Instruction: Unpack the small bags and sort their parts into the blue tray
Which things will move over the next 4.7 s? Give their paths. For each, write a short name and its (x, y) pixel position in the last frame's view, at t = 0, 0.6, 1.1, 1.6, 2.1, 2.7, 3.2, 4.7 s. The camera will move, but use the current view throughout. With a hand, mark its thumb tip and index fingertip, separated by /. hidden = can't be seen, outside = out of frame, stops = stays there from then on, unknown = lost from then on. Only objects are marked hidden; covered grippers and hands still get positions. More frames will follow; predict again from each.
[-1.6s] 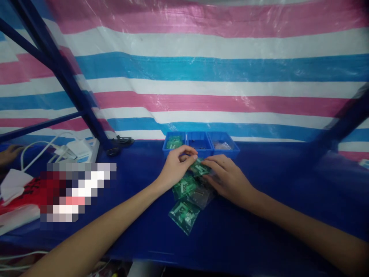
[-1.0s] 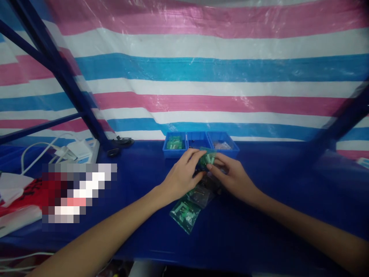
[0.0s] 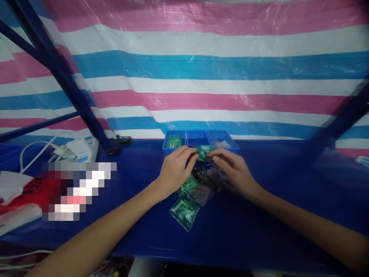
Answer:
small bag with green circuit board: (204, 152) (203, 157) (206, 155) (201, 154) (173, 137) (175, 142) stops
left hand: (196, 157)/(199, 153) (193, 157)/(197, 154) (201, 162)/(201, 154) (199, 162)/(204, 147) (174, 139)/(174, 131) (196, 167)/(200, 163) (194, 168)/(194, 168) (204, 168)/(203, 169)
right hand: (214, 158)/(209, 158) (213, 158)/(212, 154) (214, 158)/(215, 163) (210, 161)/(204, 156) (205, 169)/(202, 164) (204, 172)/(200, 171) (204, 172)/(201, 173) (208, 166)/(204, 171)

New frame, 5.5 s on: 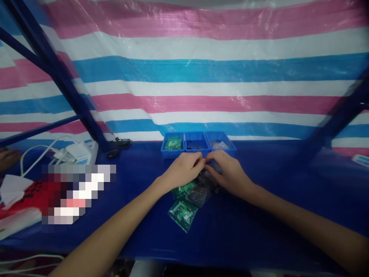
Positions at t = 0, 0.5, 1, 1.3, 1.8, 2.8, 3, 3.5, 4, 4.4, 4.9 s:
small translucent gray bag: hidden hidden hidden hidden (213, 174) (211, 174) (213, 164) (209, 161) (206, 158) (207, 155) (209, 144)
tiny black component: (205, 161) (204, 163) (204, 161) (204, 164) (194, 141) hidden hidden hidden hidden hidden hidden
left hand: (205, 159)/(201, 167) (205, 164)/(201, 168) (204, 164)/(204, 162) (204, 164)/(203, 166) (196, 156)/(196, 157) (203, 172)/(203, 168) (205, 169)/(203, 165) (206, 164)/(207, 163) (206, 166)/(208, 156) (205, 163)/(206, 158) (200, 159)/(202, 143)
right hand: (208, 165)/(206, 163) (206, 166)/(205, 166) (206, 162)/(206, 164) (208, 168)/(203, 166) (197, 142)/(194, 141) (209, 163)/(210, 168) (213, 155)/(213, 161) (213, 157)/(209, 160) (210, 159)/(209, 162) (211, 158)/(211, 163) (214, 150)/(211, 142)

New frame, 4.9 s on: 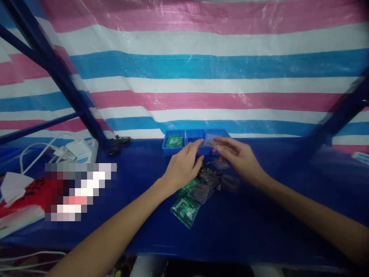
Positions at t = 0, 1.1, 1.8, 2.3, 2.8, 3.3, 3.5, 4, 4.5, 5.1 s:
small translucent gray bag: (212, 142) (221, 142) stops
left hand: (202, 157)/(204, 140) (204, 168)/(202, 167) (201, 166)/(204, 164) (197, 165)/(200, 168) (204, 160)/(206, 161) (203, 159)/(211, 155) (207, 160)/(209, 157) (208, 161)/(208, 159) (208, 159)/(206, 159) (208, 162)/(204, 160)
right hand: (217, 148)/(213, 139) (210, 168)/(207, 169) (210, 167)/(205, 162) (210, 167)/(204, 164) (208, 163)/(205, 162) (208, 160)/(208, 164) (210, 158)/(210, 163) (212, 159)/(210, 159) stops

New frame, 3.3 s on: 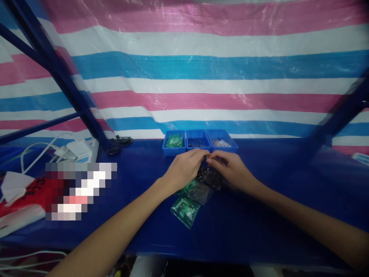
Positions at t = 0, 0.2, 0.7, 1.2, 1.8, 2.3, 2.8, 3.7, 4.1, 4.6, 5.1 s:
tiny black component: (206, 158) (207, 159) (209, 158) (209, 158) (207, 158) (209, 159) (205, 143) hidden hidden hidden hidden
left hand: (203, 159)/(211, 155) (207, 161)/(209, 158) (208, 161)/(207, 159) (208, 159)/(206, 159) (208, 162)/(204, 161) (208, 160)/(205, 164) (205, 166)/(202, 165) (199, 168)/(200, 167) (197, 165)/(201, 165) (198, 168)/(198, 170) (196, 165)/(200, 161)
right hand: (208, 160)/(208, 165) (209, 158)/(209, 164) (212, 159)/(210, 159) (210, 160)/(209, 161) (211, 159)/(208, 160) (210, 160)/(208, 159) (206, 143)/(206, 145) (206, 168)/(205, 171) stops

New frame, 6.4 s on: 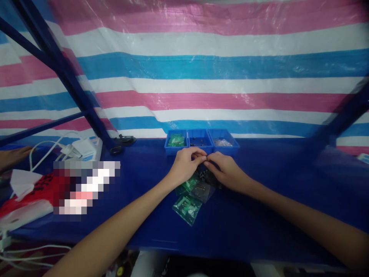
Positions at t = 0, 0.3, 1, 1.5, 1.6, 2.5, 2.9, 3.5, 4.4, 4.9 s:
tiny black component: (206, 158) (205, 157) (207, 156) (207, 156) (207, 156) (205, 141) hidden hidden hidden hidden
left hand: (205, 158)/(207, 157) (205, 156)/(207, 159) (207, 155)/(204, 163) (205, 156)/(203, 168) (206, 161)/(203, 168) (200, 157)/(201, 156) (198, 164)/(201, 159) (195, 163)/(198, 163) (202, 158)/(203, 156) (204, 158)/(207, 155)
right hand: (206, 162)/(207, 167) (207, 159)/(208, 164) (209, 158)/(206, 162) (209, 156)/(207, 158) (210, 156)/(207, 155) (208, 144)/(204, 143) (207, 159)/(203, 159) (205, 165)/(204, 169) (206, 162)/(203, 161) (205, 159)/(206, 164)

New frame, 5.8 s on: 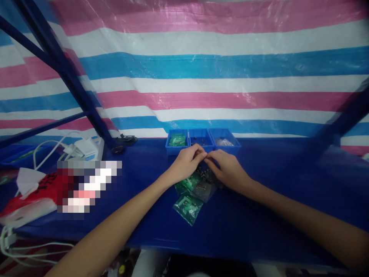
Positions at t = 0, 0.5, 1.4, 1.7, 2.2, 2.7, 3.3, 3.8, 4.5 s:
tiny black component: (205, 156) (206, 155) (206, 154) (201, 150) hidden hidden hidden hidden hidden
left hand: (206, 153)/(205, 157) (206, 157)/(210, 159) (206, 157)/(206, 163) (202, 152)/(200, 160) (198, 160)/(199, 160) (200, 168)/(201, 164) (199, 167)/(199, 165) (199, 168)/(201, 164) (197, 165)/(200, 159)
right hand: (207, 160)/(207, 163) (206, 156)/(215, 165) (210, 157)/(206, 155) (205, 150)/(199, 150) (206, 156)/(204, 159) (206, 164)/(206, 169) (206, 166)/(206, 170) (205, 166)/(203, 169) (204, 166)/(200, 168)

